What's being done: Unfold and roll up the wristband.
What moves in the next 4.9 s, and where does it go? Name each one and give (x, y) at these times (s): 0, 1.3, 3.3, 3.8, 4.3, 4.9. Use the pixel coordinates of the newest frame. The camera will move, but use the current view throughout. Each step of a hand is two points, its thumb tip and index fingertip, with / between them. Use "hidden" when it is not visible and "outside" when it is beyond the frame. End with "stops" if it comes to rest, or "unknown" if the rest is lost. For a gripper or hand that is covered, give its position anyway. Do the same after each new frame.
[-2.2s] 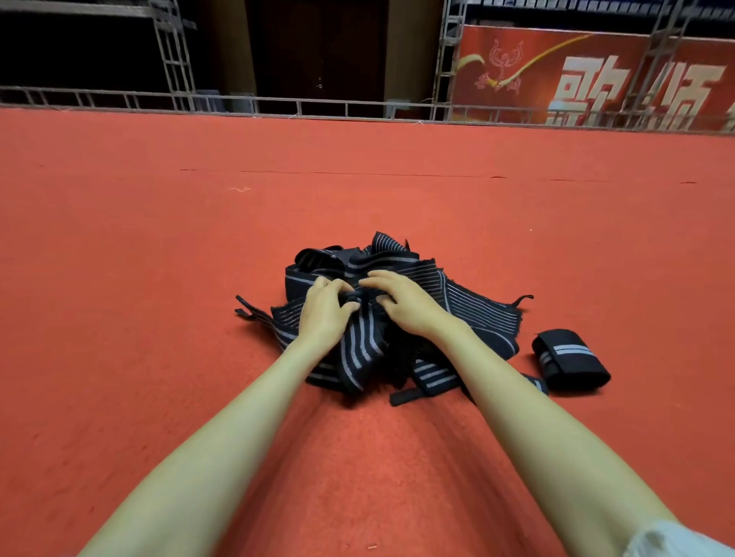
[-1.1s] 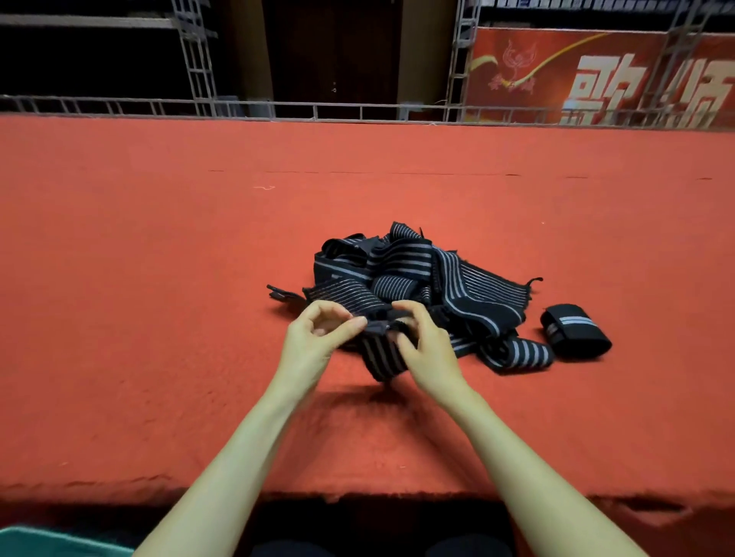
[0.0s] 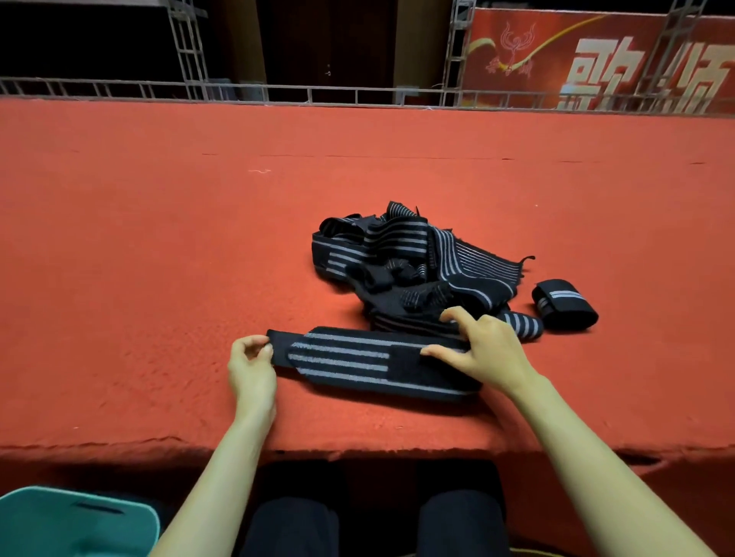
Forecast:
black wristband with wide grey stripes: (373, 363) (346, 369) (346, 379) (347, 377) (348, 377) (361, 377)
black wristband with thin stripes: (396, 301) (396, 301) (396, 335) (391, 322) (367, 304) (363, 312)
left hand: (266, 348)/(265, 339) (206, 388)/(236, 367) (401, 346)/(414, 356) (437, 351)/(434, 357) (438, 374)/(408, 354) (457, 375)/(476, 342)
right hand: (424, 344)/(443, 320) (446, 365)/(435, 340) (469, 351)/(445, 309) (443, 321)/(435, 303) (400, 273)/(379, 256) (497, 326)/(493, 307)

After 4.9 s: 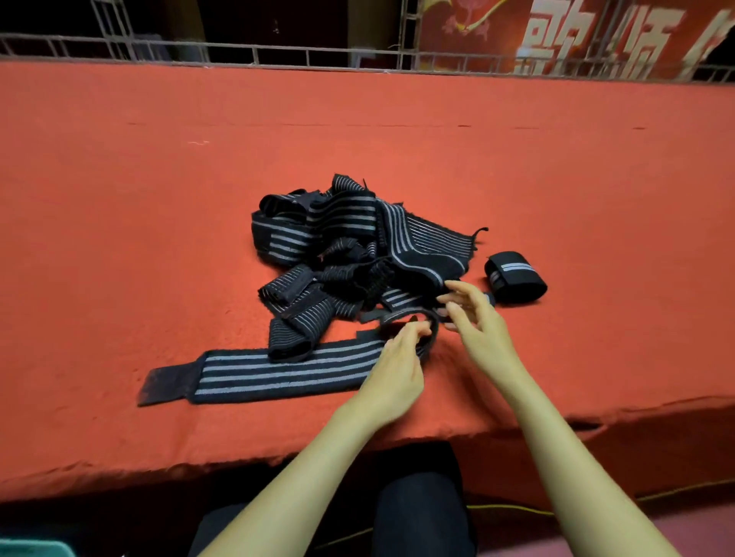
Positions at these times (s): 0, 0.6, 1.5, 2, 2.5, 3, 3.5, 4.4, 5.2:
black wristband with wide grey stripes: (308, 370) (350, 364) (342, 383) (352, 393) stops
black grey-striped wristband with velcro patch: (419, 262) (419, 262) (419, 262) (409, 254) (446, 206) (413, 259) (415, 273) (427, 252) (440, 282)
black pinstriped wristband with thumb loop: (441, 239) (441, 239) (441, 239) (441, 239) (441, 239) (441, 239) (441, 239) (385, 243) (395, 235)
left hand: (408, 360)/(427, 324) (273, 359)/(282, 350) (267, 376)/(265, 362) (387, 284)/(383, 252) (382, 253)/(371, 225) (365, 215)/(360, 195) (369, 214)/(354, 191) (375, 211)/(364, 212) (372, 184)/(368, 173)
right hand: (447, 306)/(442, 286) (456, 339)/(458, 301) (390, 372)/(393, 334) (409, 275)/(415, 230) (453, 202)/(458, 181) (418, 268)/(415, 229) (380, 208)/(375, 207) (414, 203)/(407, 205) (432, 219)/(424, 215)

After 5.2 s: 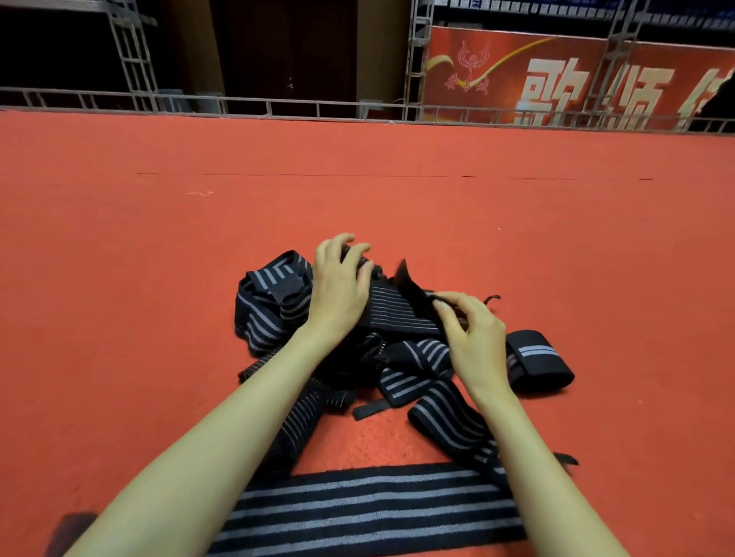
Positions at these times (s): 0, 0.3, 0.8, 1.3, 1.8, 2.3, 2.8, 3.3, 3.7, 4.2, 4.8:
black grey-striped wristband with velcro patch: (448, 379) (413, 390) (337, 452) (314, 476) (323, 473) (334, 524) (350, 526) (333, 523) (335, 525) (323, 524) (329, 524)
black pinstriped wristband with thumb loop: (396, 308) (416, 310) stops
left hand: (370, 260)/(366, 245) (378, 328)/(367, 317) (221, 436)/(207, 416) (110, 483)/(94, 461) (123, 476)/(105, 459) (135, 508)/(117, 475) (88, 514)/(82, 524) (65, 506)/(60, 515) (78, 523)/(66, 528) (79, 523)/(54, 537) (74, 522)/(64, 531)
right hand: (438, 302)/(429, 297) (388, 372)/(382, 349) (401, 445)/(424, 404) (444, 438)/(436, 385) (444, 405)/(485, 398) (395, 474)/(411, 447) outside/(259, 478) outside/(269, 474) outside/(258, 490) outside/(100, 534) outside/(119, 537)

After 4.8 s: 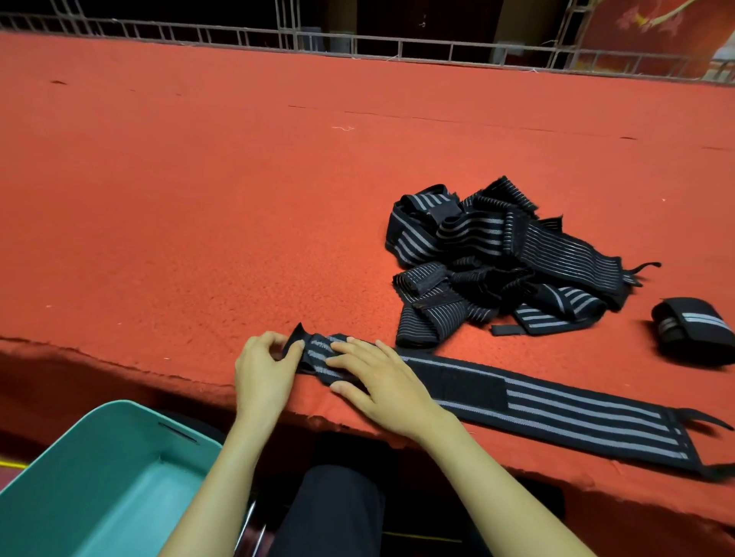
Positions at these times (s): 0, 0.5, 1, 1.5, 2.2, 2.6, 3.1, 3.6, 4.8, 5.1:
black grey-striped wristband with velcro patch: (482, 393) (493, 394) (491, 394) (500, 397) (527, 404) (519, 403) (534, 406) (540, 409) (477, 404) (465, 401)
left hand: (298, 338)/(291, 342) (302, 329)/(316, 333) (306, 335)/(311, 334) (320, 334)/(321, 326) (361, 362)/(364, 353) (367, 360)/(362, 341) (386, 364)/(384, 344) (422, 376)/(418, 353) (430, 385)/(438, 369) (416, 387)/(399, 350)
right hand: (332, 380)/(325, 356) (349, 383)/(336, 358) (385, 387)/(373, 381) (393, 394)/(374, 376) (438, 404)/(440, 385) (493, 422)/(490, 392) (486, 426)/(490, 392) (485, 429)/(490, 392) (479, 435)/(473, 379) (488, 436)/(483, 384)

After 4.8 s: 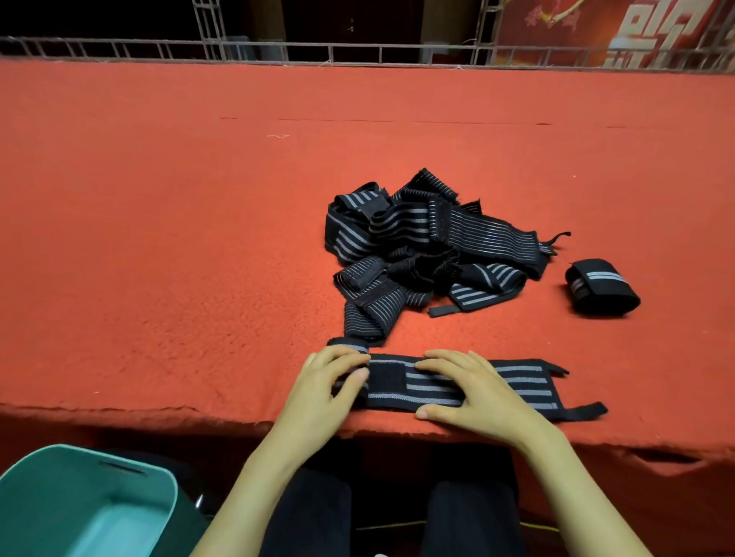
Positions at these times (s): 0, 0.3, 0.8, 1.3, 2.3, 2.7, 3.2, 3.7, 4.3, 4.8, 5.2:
black grey-striped wristband with velcro patch: (413, 382) (404, 382) (373, 376) (366, 373) (344, 369) (352, 364) (376, 369) (389, 357) (449, 376) (492, 352) (592, 341)
left hand: (367, 372)/(374, 356) (357, 378)/(338, 345) (326, 366)/(307, 336) (355, 382)/(344, 345) (329, 360)/(296, 342) (355, 372)/(338, 334) (363, 359)/(363, 338) (405, 361)/(369, 323) (444, 366)/(422, 358) (498, 379)/(483, 328) (613, 348)/(592, 323)
right hand: (418, 411)/(412, 361) (426, 411)/(421, 364) (390, 407)/(387, 359) (393, 403)/(394, 354) (387, 402)/(387, 357) (369, 401)/(371, 352) (411, 391)/(408, 348) (435, 358)/(431, 343) (460, 358)/(466, 352) (496, 391)/(500, 340) (604, 358)/(610, 334)

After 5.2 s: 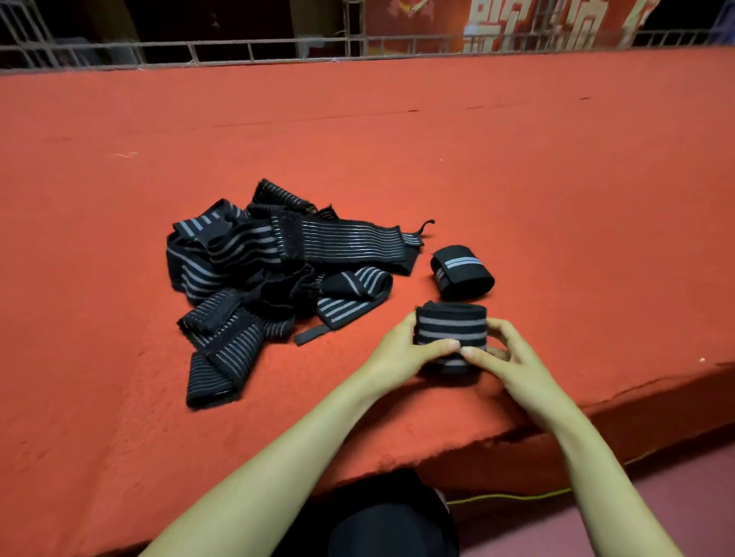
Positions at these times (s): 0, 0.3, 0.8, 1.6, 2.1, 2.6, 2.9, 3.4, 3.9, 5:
black grey-striped wristband with velcro patch: (451, 336) (499, 297) (495, 299) (473, 303) (485, 309) stops
black pinstriped wristband with thumb loop: (345, 243) (345, 243) (345, 243) (345, 243) (345, 243) (352, 239) (332, 228) (311, 234) stops
black grey-striped wristband with grey tab: (212, 246) (212, 246) (212, 246) (212, 246) (212, 246) (209, 248) (227, 247) (219, 264) (249, 288) (256, 276)
left hand: (462, 345)/(448, 318) (499, 296)/(504, 293) (491, 291)/(497, 291) (450, 316)/(445, 310) (269, 288)/(274, 267) (253, 239)/(244, 215) (261, 247)/(259, 243) (238, 295)/(217, 298) (229, 280)/(208, 245) (206, 260)/(219, 264)
right hand: (461, 353)/(467, 324) (513, 293)/(519, 282) (507, 285)/(513, 285) (479, 307)/(485, 296) (315, 303)/(316, 272) (271, 246)/(294, 227) (347, 225)/(350, 224) (265, 257)/(270, 252) (245, 273)/(243, 269) (226, 288)/(234, 272)

